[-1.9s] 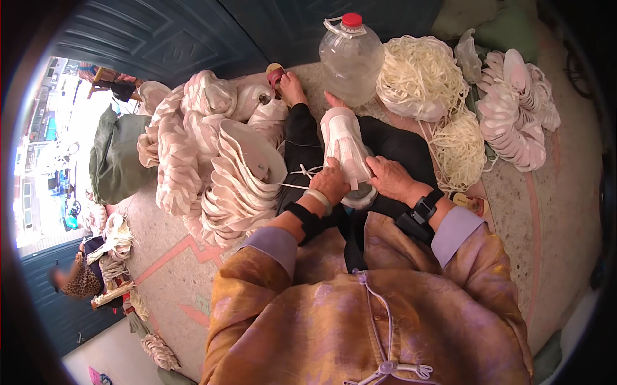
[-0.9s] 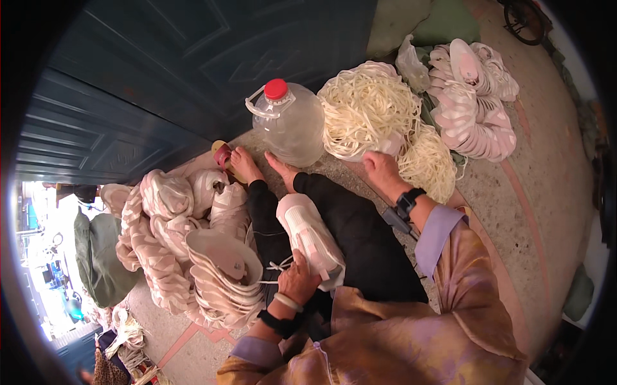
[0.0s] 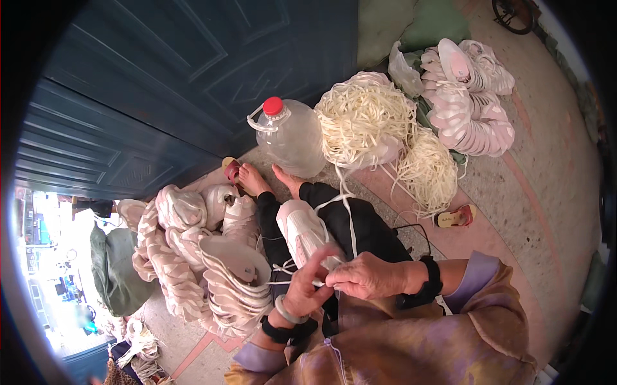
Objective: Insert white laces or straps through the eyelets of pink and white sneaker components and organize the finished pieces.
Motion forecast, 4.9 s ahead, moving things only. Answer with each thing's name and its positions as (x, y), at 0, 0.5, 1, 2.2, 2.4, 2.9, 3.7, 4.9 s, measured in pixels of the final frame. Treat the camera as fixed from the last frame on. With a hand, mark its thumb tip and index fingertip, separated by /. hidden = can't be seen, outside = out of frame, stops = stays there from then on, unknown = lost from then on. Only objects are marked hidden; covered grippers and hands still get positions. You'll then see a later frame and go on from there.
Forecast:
white shoelace: (349, 219) (358, 258) (324, 272) (321, 265) (322, 264) (325, 252) (325, 260) (307, 237)
left hand: (334, 284)/(328, 248) (302, 299)/(303, 298) (321, 278)/(320, 276) (323, 272)/(319, 269) (316, 268)/(304, 260) (310, 265)/(302, 260) (313, 276)/(300, 260) (301, 248)/(293, 242)
right hand: (339, 284)/(330, 279) (437, 197)/(432, 194) (332, 275)/(331, 269) (325, 269)/(324, 265) (328, 263)/(329, 262) (329, 250)/(331, 250) (325, 260)/(327, 263) (321, 231)/(321, 232)

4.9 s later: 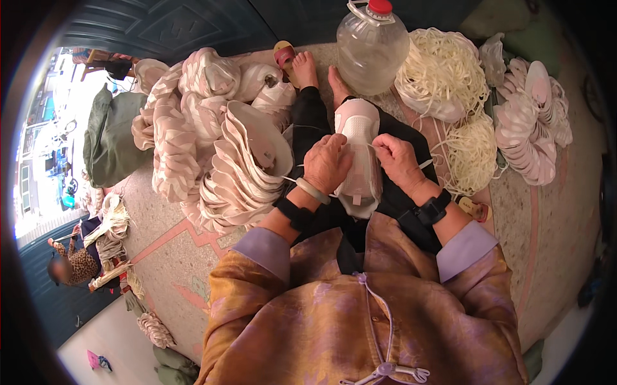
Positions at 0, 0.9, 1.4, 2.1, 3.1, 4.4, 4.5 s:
left hand: (349, 154)/(343, 144) (357, 149)/(346, 147) (358, 149)/(347, 147) (360, 148)/(349, 147) (357, 149)/(349, 147) (344, 153)/(343, 142) (345, 153)/(344, 142)
right hand: (377, 146)/(376, 147) (377, 147)/(376, 147) (377, 147)/(376, 147) (376, 146)/(376, 148) (374, 145)/(376, 148) (366, 151)/(367, 147) (365, 151)/(365, 147)

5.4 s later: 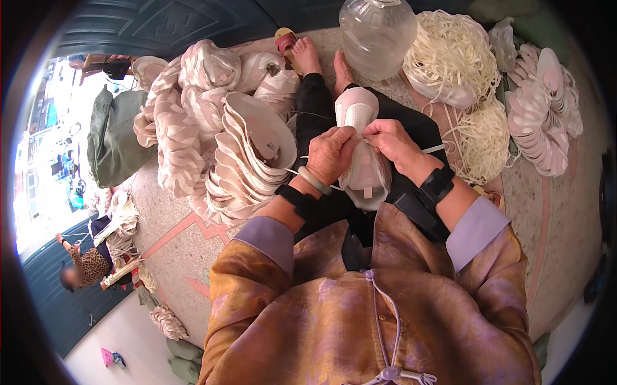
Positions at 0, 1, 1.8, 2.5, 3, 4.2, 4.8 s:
white shoelace: (361, 137) (364, 137) (357, 135) (364, 135) (372, 141) (358, 123) (349, 138)
left hand: (353, 140)/(354, 133) (354, 135)/(354, 134) (287, 154)/(283, 134) (310, 145)/(308, 139) (153, 147)/(154, 147) (129, 220)/(128, 216) (203, 216)/(210, 217)
right hand: (367, 138)/(362, 140) (373, 140)/(371, 140) (388, 140)/(394, 143) (433, 137)/(440, 140) (527, 158)/(526, 155) unknown

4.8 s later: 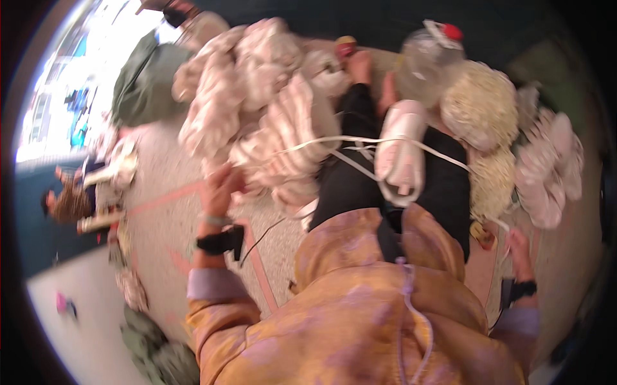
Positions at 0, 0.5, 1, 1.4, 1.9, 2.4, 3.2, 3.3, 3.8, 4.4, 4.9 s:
white shoelace: (397, 140) (388, 136) (376, 152) (392, 143) (420, 144) (408, 141) (422, 142) (426, 142) (435, 139) (409, 141) (404, 142)
left hand: (236, 171)/(242, 175) (280, 247)/(279, 251) (284, 289)/(287, 292) (211, 272)/(242, 272) (340, 153)/(340, 161) (374, 166)/(373, 173) (166, 121)/(166, 124) (151, 125)/(151, 129) (126, 137)/(126, 137) (269, 158)/(270, 163) (381, 159)/(376, 162)
right hand: (509, 236)/(508, 238) (445, 184)/(449, 179) (487, 229)/(489, 225) (515, 197)/(511, 200) (490, 218)/(488, 226) (432, 171)/(427, 177) (540, 213)/(540, 215) (551, 218)/(551, 219) (578, 211)/(579, 213) (490, 188)/(490, 197) (418, 150)/(417, 159)

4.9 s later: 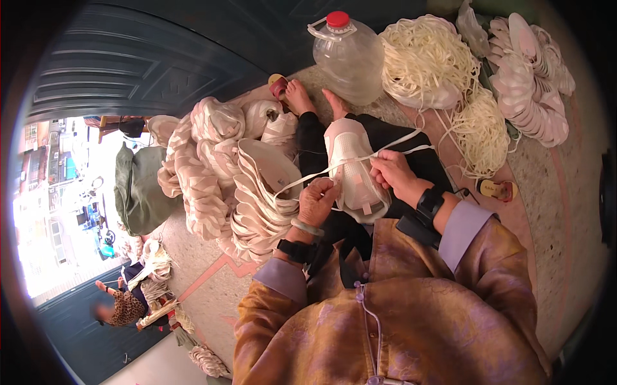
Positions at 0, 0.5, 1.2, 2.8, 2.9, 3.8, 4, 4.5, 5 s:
white shoelace: (352, 160) (352, 159) (353, 159) (342, 166) (342, 165) (332, 164) (333, 163) (332, 162) (331, 151)
left hand: (337, 187)/(334, 193) (357, 188)/(356, 182) (354, 187)/(354, 179) (319, 171)/(324, 175) (325, 172)/(329, 177) (329, 164)/(330, 171) (332, 166)/(330, 167) (330, 163)/(328, 165) (340, 160)/(335, 161)
right hand: (370, 159)/(373, 168) (370, 146)/(370, 150) (366, 151)/(366, 156) (361, 163)/(367, 163) (365, 163)/(366, 160) (355, 182)/(343, 165) (356, 182)/(343, 164) stops

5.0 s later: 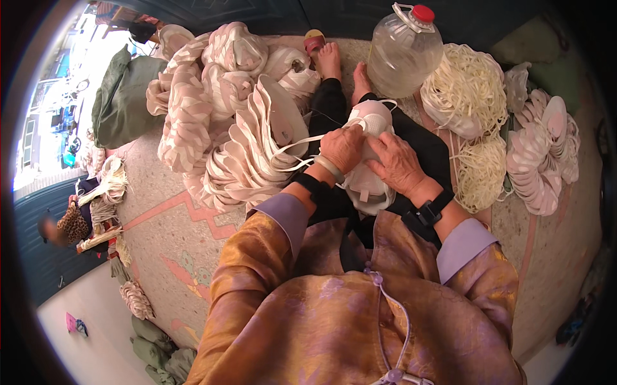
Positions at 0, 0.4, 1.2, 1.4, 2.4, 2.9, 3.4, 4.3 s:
white shoelace: (358, 125) (345, 125) (342, 141) (349, 143) (360, 142) (363, 145) (360, 141) (393, 162)
left hand: (363, 137)/(357, 136) (361, 157)/(361, 135) (352, 166)/(349, 143) (364, 168)/(362, 148) (366, 159)/(361, 150) (354, 164)/(361, 144) (349, 155)/(357, 144) (355, 154)/(350, 145)
right hand: (371, 162)/(371, 140) (372, 162)/(370, 140) (364, 161)/(369, 147) (371, 157)/(376, 144) (373, 156)/(384, 143) (372, 149)/(374, 137) (366, 144)/(370, 133) (480, 245)/(482, 248)

